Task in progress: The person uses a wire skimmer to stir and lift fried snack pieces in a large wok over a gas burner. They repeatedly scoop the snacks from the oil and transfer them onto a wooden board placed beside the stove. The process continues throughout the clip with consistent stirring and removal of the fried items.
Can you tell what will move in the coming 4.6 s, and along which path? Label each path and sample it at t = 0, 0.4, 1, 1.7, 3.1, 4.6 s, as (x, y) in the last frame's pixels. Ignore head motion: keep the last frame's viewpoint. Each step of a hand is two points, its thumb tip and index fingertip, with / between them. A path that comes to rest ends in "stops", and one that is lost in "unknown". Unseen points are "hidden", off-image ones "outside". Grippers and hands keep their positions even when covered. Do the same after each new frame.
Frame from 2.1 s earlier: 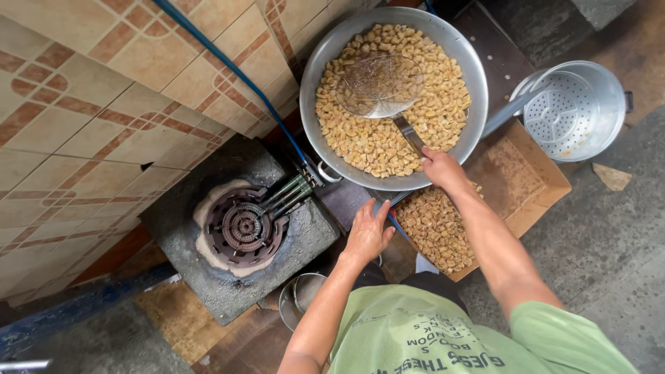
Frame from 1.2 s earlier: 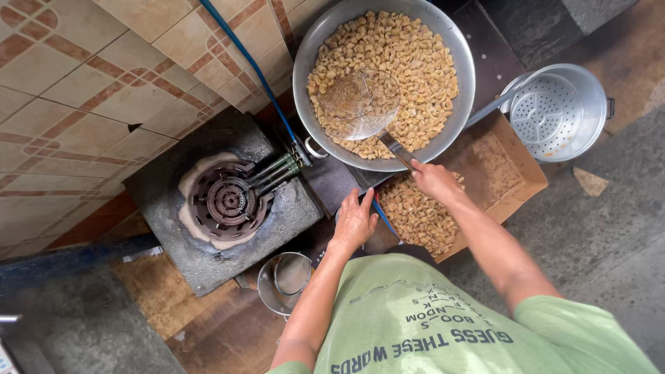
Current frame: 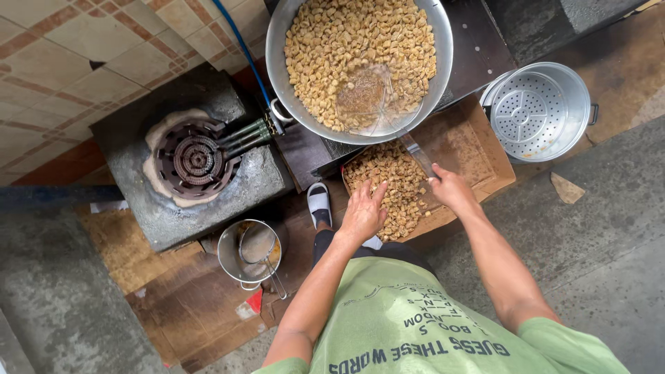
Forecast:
long-handled wire skimmer: (393, 122) (407, 102) (394, 39) (361, 29) (356, 115) (424, 102)
left hand: (383, 212)/(383, 183) (378, 204)/(384, 175) (349, 155)/(359, 128) (331, 146)/(337, 117) (350, 195)/(348, 165) (458, 196)/(447, 167)
right hand: (435, 181)/(439, 166) (429, 165)/(436, 153) (403, 105)/(413, 100) (379, 88)/(388, 82) (392, 157)/(394, 141) (489, 127)/(478, 111)

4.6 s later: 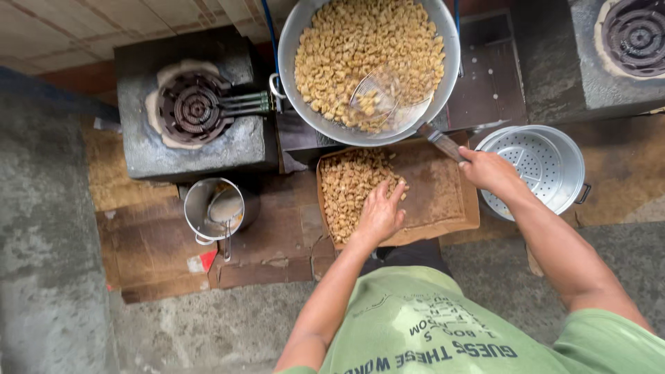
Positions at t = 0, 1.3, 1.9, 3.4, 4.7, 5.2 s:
long-handled wire skimmer: (409, 116) (396, 50) (380, 47) (363, 73) (409, 99) (402, 103)
left hand: (401, 212)/(401, 181) (455, 191)/(440, 162) (461, 133)/(441, 109) (453, 134)/(428, 113) (478, 171)/(456, 146) (473, 173)/(448, 149)
right hand: (458, 161)/(456, 144) (439, 94)/(436, 84) (433, 72)/(429, 65) (425, 85)/(414, 79) (478, 111)/(466, 101) (458, 137)/(457, 136)

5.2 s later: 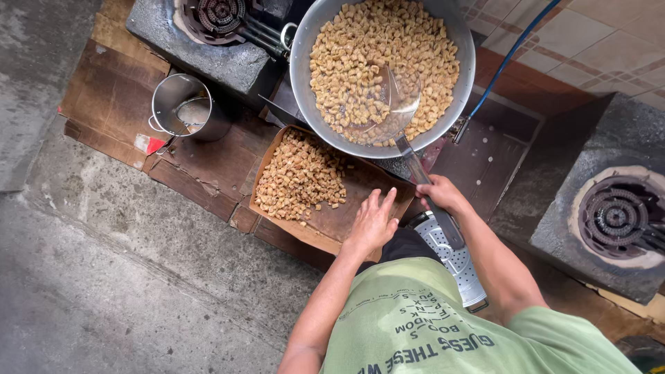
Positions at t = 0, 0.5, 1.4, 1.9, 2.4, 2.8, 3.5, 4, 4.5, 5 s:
long-handled wire skimmer: (398, 127) (449, 56) (403, 95) (413, 88) (432, 24) (395, 59) (398, 85) (433, 48) (435, 90) (387, 67)
left hand: (395, 222)/(392, 188) (415, 212)/(411, 179) (396, 219)/(389, 185) (408, 203)/(398, 170) (423, 175)/(414, 141) (407, 189)/(397, 154) (401, 196)/(391, 162) (431, 198)/(422, 165) (433, 218)/(407, 188) (392, 201)/(377, 171)
right hand: (416, 188)/(418, 188) (475, 137)/(484, 132) (437, 182)/(442, 176) (446, 147)/(451, 148) (480, 79)/(486, 75) (455, 103)/(460, 97) (443, 139)/(445, 143) (451, 141)/(460, 132) (416, 169)/(424, 168) (377, 149)/(386, 146)

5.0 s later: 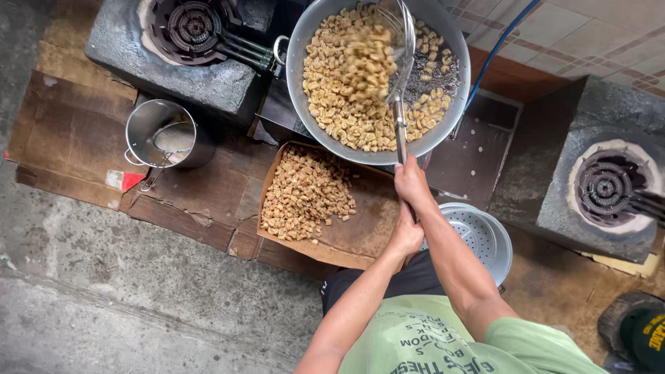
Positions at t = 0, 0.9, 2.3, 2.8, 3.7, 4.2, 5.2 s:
long-handled wire skimmer: (400, 79) (437, 77) (398, 102) (443, 111) (395, 84) (383, 110) (369, 124)
left hand: (430, 214)/(407, 185) (443, 222)/(425, 199) (348, 212)/(346, 173) (370, 241)/(375, 222) (284, 180)/(303, 153) (295, 182)/(310, 153) (241, 114)/(269, 106)
right hand: (397, 161)/(405, 157) (424, 172)/(433, 171) (357, 164)/(357, 170) (384, 191)/(393, 193) (324, 139)/(330, 148) (324, 147)/(324, 155) (290, 111)/(294, 118)

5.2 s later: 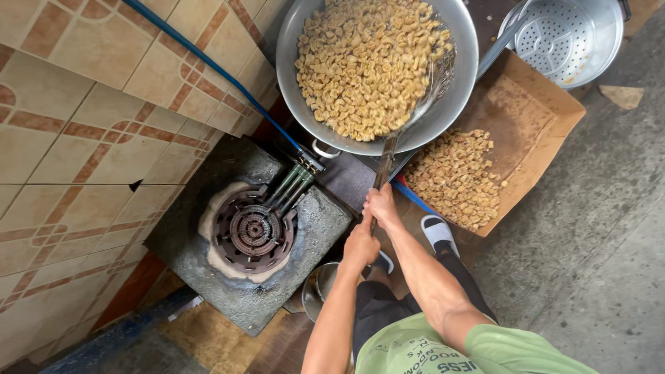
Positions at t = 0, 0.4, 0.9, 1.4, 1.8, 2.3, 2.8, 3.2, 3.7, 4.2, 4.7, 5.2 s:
long-handled wire skimmer: (418, 110) (370, 92) (370, 105) (407, 101) (387, 141) (415, 132) (428, 130) (431, 130) stops
left hand: (371, 242)/(366, 212) (374, 251)/(363, 217) (385, 233)/(366, 209) (406, 264)/(393, 229) (420, 289)/(397, 242) (403, 243)/(391, 219) (436, 246)/(414, 218) (447, 255)/(426, 226) (443, 257)/(426, 228) (424, 263)/(411, 236) (453, 259)/(434, 231) (475, 259)/(453, 236)
right hand: (370, 191)/(376, 190) (357, 194)/(366, 189) (365, 187)/(372, 188) (389, 210)/(396, 206) (392, 234)/(396, 229) (444, 225)/(453, 216) (470, 217)/(477, 204) (476, 214)/(483, 198) (474, 218)/(482, 202) (473, 219)/(479, 198) (485, 213)/(490, 197) (494, 207)/(499, 193)

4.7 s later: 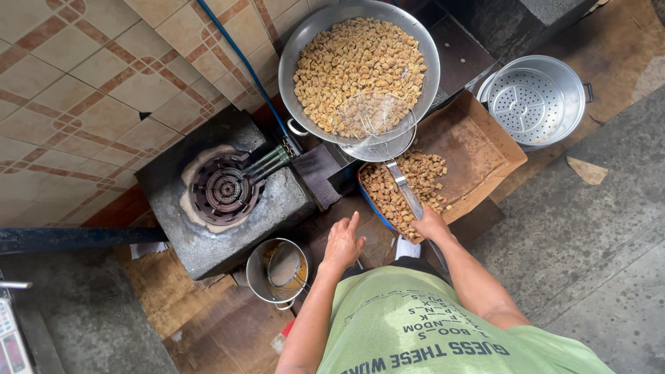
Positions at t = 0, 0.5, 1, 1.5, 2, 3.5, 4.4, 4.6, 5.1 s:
long-handled wire skimmer: (384, 144) (385, 144) (388, 141) (390, 139) (387, 141) (390, 105) (350, 70) (350, 76) (332, 96)
left hand: (364, 240)/(355, 213) (383, 246)/(371, 222) (389, 239)/(382, 217) (393, 235)/(383, 213) (378, 242)/(371, 221) (365, 220)/(360, 191) (327, 170)/(325, 142) (325, 174)/(323, 147) (328, 177)/(322, 150)
right hand: (412, 222)/(423, 211) (420, 218)/(430, 210) (429, 214)/(437, 206) (431, 212)/(440, 203) (426, 215)/(437, 204) (413, 160)/(419, 151) (372, 120)/(378, 114) (373, 121)/(377, 114) (372, 131)/(373, 122)

